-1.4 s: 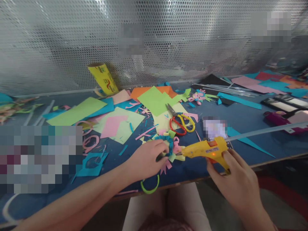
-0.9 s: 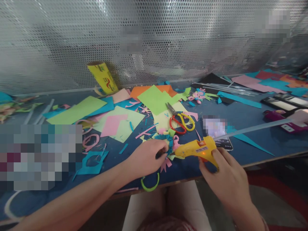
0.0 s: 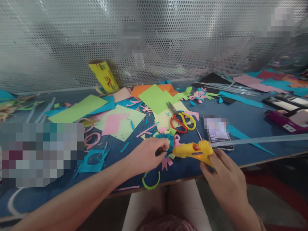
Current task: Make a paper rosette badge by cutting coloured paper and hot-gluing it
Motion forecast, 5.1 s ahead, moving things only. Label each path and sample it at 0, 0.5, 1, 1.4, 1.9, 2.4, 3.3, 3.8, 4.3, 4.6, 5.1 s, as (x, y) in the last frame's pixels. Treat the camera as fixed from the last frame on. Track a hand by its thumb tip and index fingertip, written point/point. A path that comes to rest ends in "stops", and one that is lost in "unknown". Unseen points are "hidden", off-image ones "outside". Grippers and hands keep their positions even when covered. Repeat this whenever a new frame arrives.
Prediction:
yellow hot glue gun: (197, 151) (200, 152) (216, 148) (224, 147) (223, 147) (230, 140) (198, 151) (194, 153) (193, 159) (193, 161) (201, 158)
left hand: (163, 152)/(167, 153) (163, 155)/(168, 156) (164, 151)/(171, 153) (168, 154)/(172, 156) (170, 153)/(170, 156) (151, 146)/(160, 147) (160, 149)/(161, 153) (161, 153)/(164, 156) (161, 154)/(164, 157) (162, 155)/(166, 157) (163, 155)/(166, 159)
right hand: (208, 160)/(203, 154) (205, 161)/(207, 155) (210, 159)/(220, 157) (216, 158)/(227, 160) (215, 157)/(227, 158) (219, 152)/(234, 154) (195, 162)/(204, 159) (200, 163)/(202, 157) (203, 169)/(199, 161) (204, 169)/(200, 161) (207, 169)/(208, 162)

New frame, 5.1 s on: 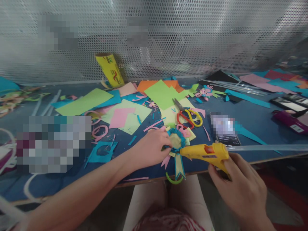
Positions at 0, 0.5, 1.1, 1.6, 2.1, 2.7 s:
yellow hot glue gun: (209, 153) (208, 150) (200, 155) (201, 157) (206, 158) (235, 142)
left hand: (170, 149)/(174, 153) (172, 150)/(171, 153) (171, 154)/(170, 154) (172, 152)/(171, 153) (173, 154)/(171, 155) (170, 152)/(167, 158)
right hand: (214, 163)/(215, 157) (213, 161)/(214, 155) (209, 163)/(207, 152) (210, 162)/(207, 148) (212, 165)/(213, 157) (221, 154)/(239, 162)

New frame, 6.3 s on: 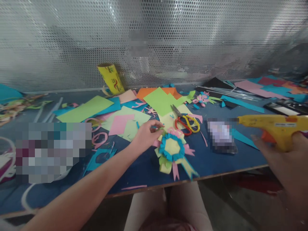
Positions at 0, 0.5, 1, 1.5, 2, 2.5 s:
yellow hot glue gun: (278, 127) (232, 136) (203, 148) (198, 152) (194, 153) (192, 161)
left hand: (164, 130)/(164, 129) (158, 133)/(156, 130) (166, 157)/(168, 154) (166, 156)/(168, 158) stops
right hand: (254, 137)/(278, 144) (220, 149)/(237, 153) (199, 160)/(207, 152) (198, 162)/(205, 160) (201, 163)/(200, 154) (203, 170)/(195, 158)

